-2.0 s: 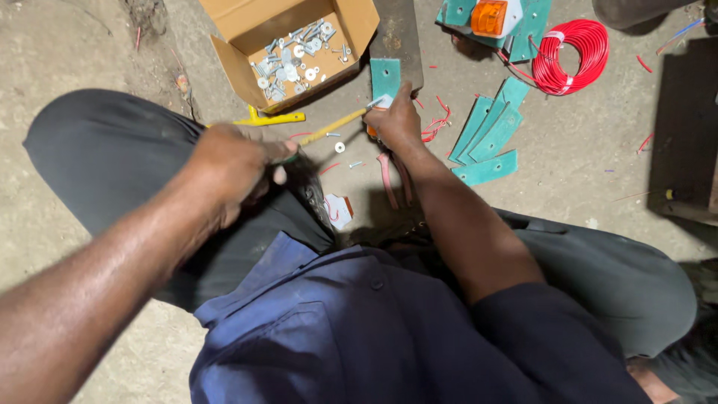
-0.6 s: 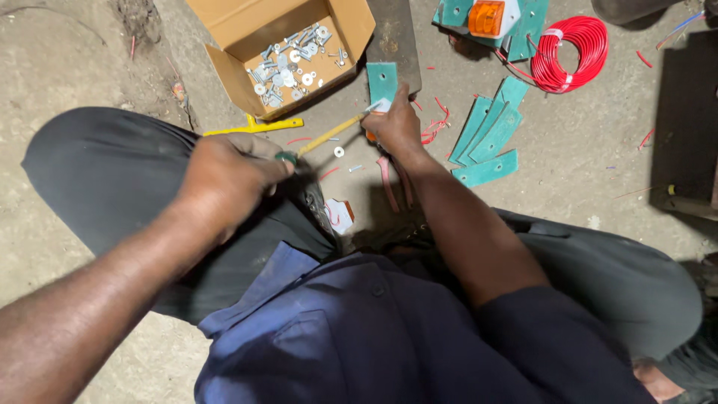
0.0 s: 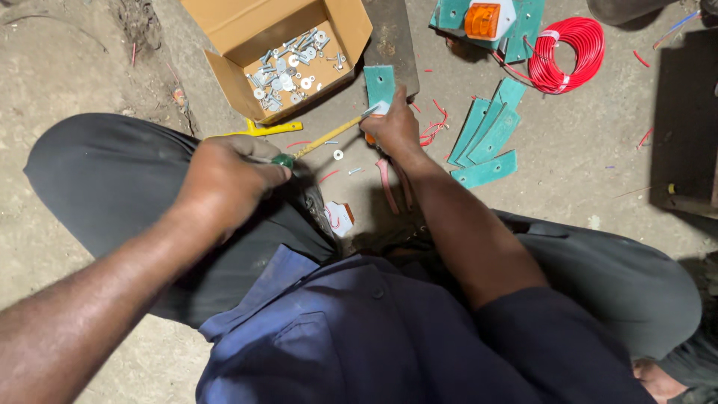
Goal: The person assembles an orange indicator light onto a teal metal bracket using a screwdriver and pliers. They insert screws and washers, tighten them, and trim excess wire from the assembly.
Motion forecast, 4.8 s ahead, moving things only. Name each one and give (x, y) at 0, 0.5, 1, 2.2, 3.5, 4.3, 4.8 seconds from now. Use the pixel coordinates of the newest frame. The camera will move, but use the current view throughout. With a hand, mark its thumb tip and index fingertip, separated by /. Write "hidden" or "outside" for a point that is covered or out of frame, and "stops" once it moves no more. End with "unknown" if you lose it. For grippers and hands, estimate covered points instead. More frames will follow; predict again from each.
screwdriver with green handle and yellow shaft: (311, 147) (295, 131) (348, 74) (344, 48) (432, 88) (447, 120) (436, 197)
orange indicator light on teal bracket: (378, 108) (395, 109) (390, 110) (401, 102) (394, 130) (367, 126) (367, 115)
left hand: (281, 172)/(276, 171) (277, 167)/(265, 138) (361, 151)/(345, 116) (388, 125)/(374, 108) (390, 120)/(383, 91) (385, 115)/(359, 75) (385, 121)/(359, 92)
right hand: (366, 123)/(401, 85) (383, 99)/(392, 88) (414, 86)/(386, 89) (399, 132)/(397, 99) (412, 114)/(409, 114) (444, 174)/(457, 147) (452, 246)/(464, 220)

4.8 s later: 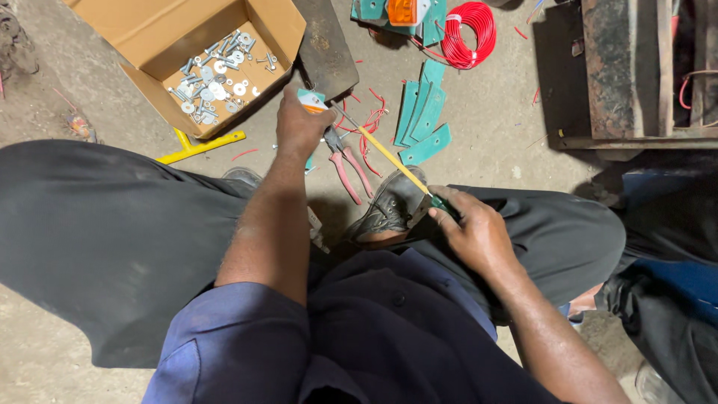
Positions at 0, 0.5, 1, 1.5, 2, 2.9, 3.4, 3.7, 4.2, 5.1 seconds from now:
right hand: (432, 212)/(435, 187) (428, 209)/(429, 185) (427, 208)/(427, 185) (428, 208)/(427, 185) (430, 206)/(438, 188) (437, 189)/(449, 201) (437, 187)/(451, 192) (440, 192)/(460, 185) (439, 195)/(446, 187) (440, 188)/(449, 174)

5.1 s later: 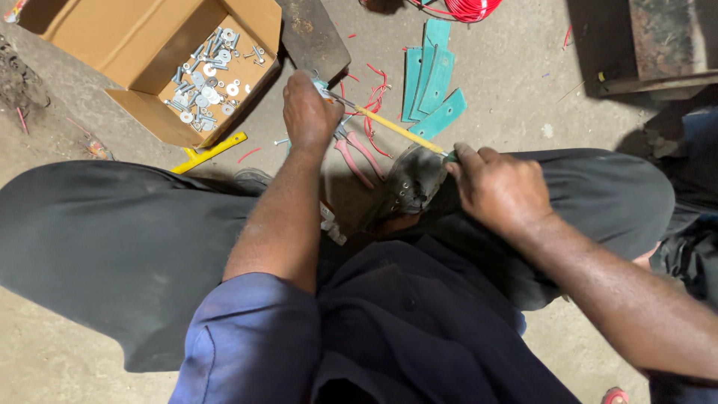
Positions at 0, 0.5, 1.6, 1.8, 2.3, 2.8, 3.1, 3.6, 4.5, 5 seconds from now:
screwdriver with green handle and yellow shaft: (420, 140) (424, 130) (431, 134) (417, 120) (418, 127) (428, 138) (420, 137) (414, 124) (417, 140) (412, 139)
right hand: (451, 168)/(461, 151) (464, 168)/(462, 138) (455, 172)/(460, 146) (458, 167)/(470, 144) (463, 170)/(455, 144) (464, 172)/(461, 148) (458, 173)/(453, 148) (459, 177)/(444, 147) (459, 168)/(471, 161) (449, 168)/(465, 174)

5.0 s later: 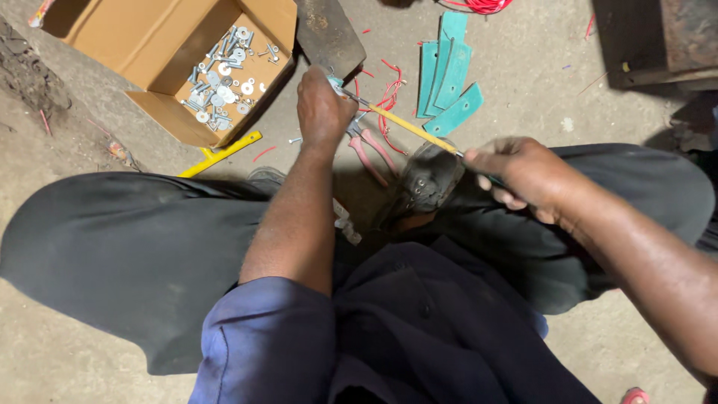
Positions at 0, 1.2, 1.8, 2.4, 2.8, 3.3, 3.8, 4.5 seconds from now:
screwdriver with green handle and yellow shaft: (433, 139) (365, 92) (342, 71) (425, 87) (468, 76) (435, 94) stops
orange indicator light on teal bracket: (335, 88) (343, 107) (342, 82) (340, 91) (324, 81) (321, 80) (309, 95) (317, 84)
pliers with pink handles: (367, 146) (367, 146) (367, 146) (367, 146) (367, 146) (367, 146) (356, 136) (388, 93)
left hand: (345, 98)/(325, 80) (363, 78)/(300, 50) (358, 89)/(320, 57) (359, 84)/(316, 56) (346, 87)/(315, 64) (342, 88)/(313, 68) (329, 90)/(312, 79) (340, 98)/(308, 76)
right hand: (467, 166)/(484, 172) (419, 38)/(427, 25) (410, 20)/outside (507, 30)/(516, 13) (511, 64)/(513, 73) (462, 91)/(466, 83) (344, 138)/(367, 127) (390, 125)/(393, 105)

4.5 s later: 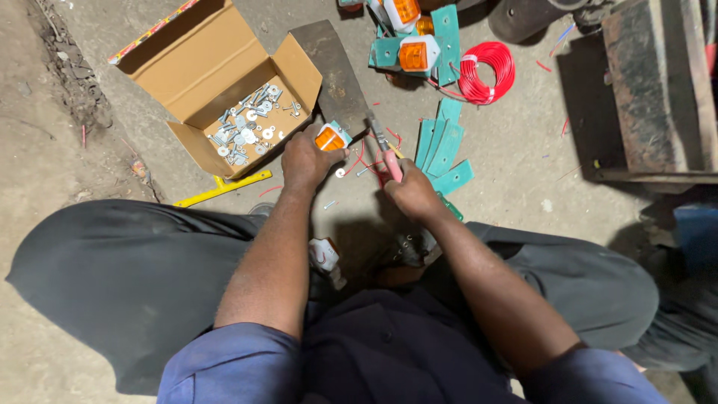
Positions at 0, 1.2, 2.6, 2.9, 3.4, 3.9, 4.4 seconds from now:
screwdriver with green handle and yellow shaft: (402, 156) (402, 156) (402, 156) (402, 156) (429, 161) (458, 142) (450, 170)
orange indicator light on teal bracket: (330, 140) (333, 137) (322, 123) (323, 117) (358, 149) (381, 177) (396, 155)
pliers with pink handles: (389, 157) (400, 112) (374, 178) (366, 207) stops
left hand: (347, 155)/(323, 133) (350, 155)/(323, 135) (344, 135)/(322, 120) (348, 125)/(320, 109) (380, 147)/(360, 138) (396, 177)/(393, 160) (398, 177)/(384, 128)
right hand: (389, 185)/(394, 168) (409, 129)/(397, 122) (365, 190)/(381, 184) (399, 171)/(401, 164) (418, 153)/(426, 145) (418, 99)/(412, 90) (387, 148)/(432, 109)

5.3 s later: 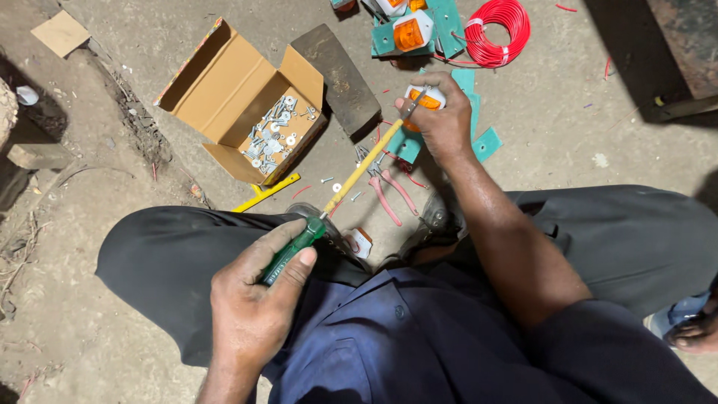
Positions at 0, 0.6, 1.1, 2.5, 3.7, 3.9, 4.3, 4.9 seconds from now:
screwdriver with green handle and yellow shaft: (342, 192) (349, 187) (332, 199) (290, 169) (291, 155) (298, 147) (289, 159) (290, 145)
orange indicator light on teal bracket: (420, 112) (422, 115) (394, 142) (352, 152) stops
left hand: (308, 254)/(294, 224) (314, 249)/(300, 221) (280, 248)/(300, 238) (266, 223)/(260, 215) (262, 219)/(252, 197) (272, 213)/(263, 192) (264, 215)/(252, 196) (273, 211)/(267, 197)
right hand: (399, 102)/(415, 85) (400, 106)/(415, 88) (373, 140)/(379, 124) (340, 160)/(358, 138) (337, 156)/(356, 130) (335, 152)/(354, 126) (338, 155)/(357, 132) (343, 157)/(359, 131)

